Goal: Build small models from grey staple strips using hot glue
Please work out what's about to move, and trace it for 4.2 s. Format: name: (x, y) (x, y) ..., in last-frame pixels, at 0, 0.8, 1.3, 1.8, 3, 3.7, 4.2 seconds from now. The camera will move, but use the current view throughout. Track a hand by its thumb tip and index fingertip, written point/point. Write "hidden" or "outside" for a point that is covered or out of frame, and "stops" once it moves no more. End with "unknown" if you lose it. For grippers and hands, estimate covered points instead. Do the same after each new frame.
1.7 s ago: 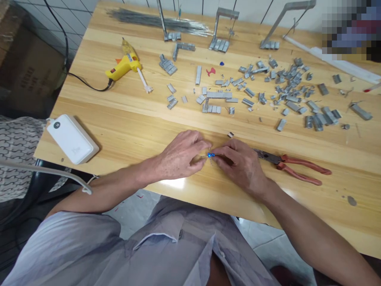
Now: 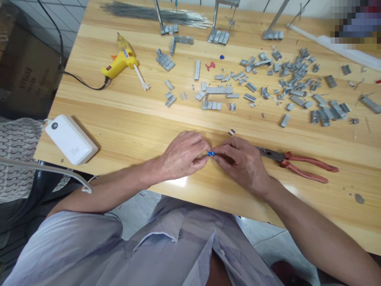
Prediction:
left hand: (207, 154)/(207, 152) (210, 160)/(210, 149) (210, 161)/(211, 147) (209, 160)/(212, 145) (209, 158)/(204, 159) (208, 156)/(212, 150) (209, 157)/(212, 148)
right hand: (217, 153)/(212, 153) (218, 154)/(212, 152) (217, 154)/(213, 152) (219, 155)/(214, 152) (221, 158)/(215, 158) stops

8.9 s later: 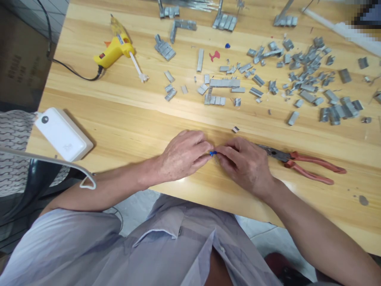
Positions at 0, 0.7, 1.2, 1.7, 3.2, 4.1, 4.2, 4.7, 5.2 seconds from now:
right hand: (220, 153)/(216, 152) (219, 153)/(217, 152) (219, 154)/(216, 152) (219, 157)/(216, 152) (218, 161)/(215, 151) stops

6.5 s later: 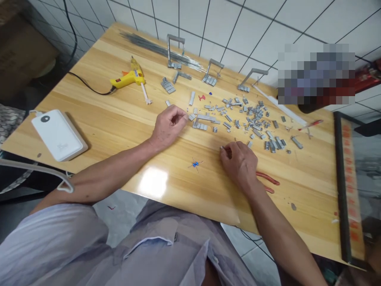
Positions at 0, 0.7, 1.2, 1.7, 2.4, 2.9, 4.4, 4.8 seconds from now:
blue bead and wire ornament: (195, 164) (195, 164) (195, 164) (195, 164) (195, 164) (196, 164) (209, 152) (209, 149)
left hand: (189, 116)/(185, 120) (188, 117)/(187, 123) (187, 115)/(186, 120) (186, 112)/(184, 117) (187, 112)/(184, 118) (189, 112)/(185, 119) (206, 152)/(199, 155) (205, 150)/(199, 153)
right hand: (224, 148)/(226, 151) (213, 164)/(209, 162) (204, 164)/(200, 160) (206, 163)/(202, 160) (204, 164)/(199, 162) (200, 164)/(196, 162) (215, 154)/(211, 151) (220, 153)/(219, 148)

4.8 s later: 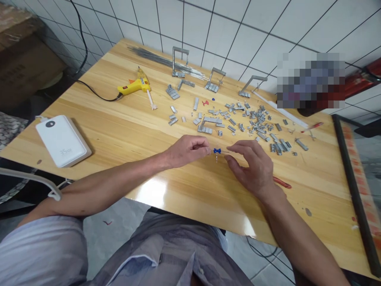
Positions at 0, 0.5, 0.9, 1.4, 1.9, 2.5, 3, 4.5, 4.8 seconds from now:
blue bead and wire ornament: (217, 151) (221, 156) (221, 158) (221, 159) (222, 160) (222, 157) (219, 162) (216, 153) (224, 140)
left hand: (213, 151)/(206, 156) (215, 158)/(212, 158) (216, 160)/(217, 160) (215, 161)/(217, 160) (215, 163)/(218, 162) (215, 158)/(216, 156) (217, 156)/(217, 156) (214, 150)/(212, 149) (207, 141)/(207, 144)
right hand: (228, 154)/(227, 149) (228, 156)/(226, 156) (228, 158)/(226, 158) (228, 158)/(226, 159) (228, 160)/(227, 161) (231, 156)/(230, 157) (226, 159)/(225, 159) (221, 155)/(217, 157) (225, 144)/(223, 146)

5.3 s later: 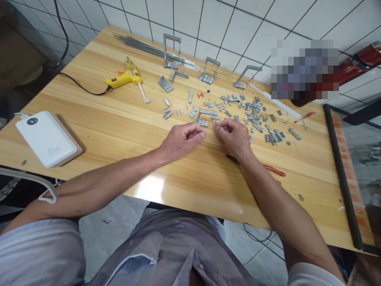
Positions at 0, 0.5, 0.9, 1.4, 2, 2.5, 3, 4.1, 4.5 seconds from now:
grey staple bracket model: (203, 118) (203, 118) (203, 118) (203, 118) (203, 118) (205, 117) (205, 116) (227, 81) (227, 80)
left hand: (204, 134)/(203, 138) (203, 132)/(202, 136) (200, 124)/(194, 125) (184, 112)/(189, 108) (193, 123)/(193, 112) (197, 124)/(196, 124) (198, 119)/(193, 122) (220, 84)/(221, 87) (218, 84)/(220, 84)
right hand: (217, 128)/(216, 130) (218, 127)/(216, 128) (225, 145)/(222, 144) (219, 160)/(216, 161) (217, 162)/(215, 165) (214, 163)/(211, 167) stops

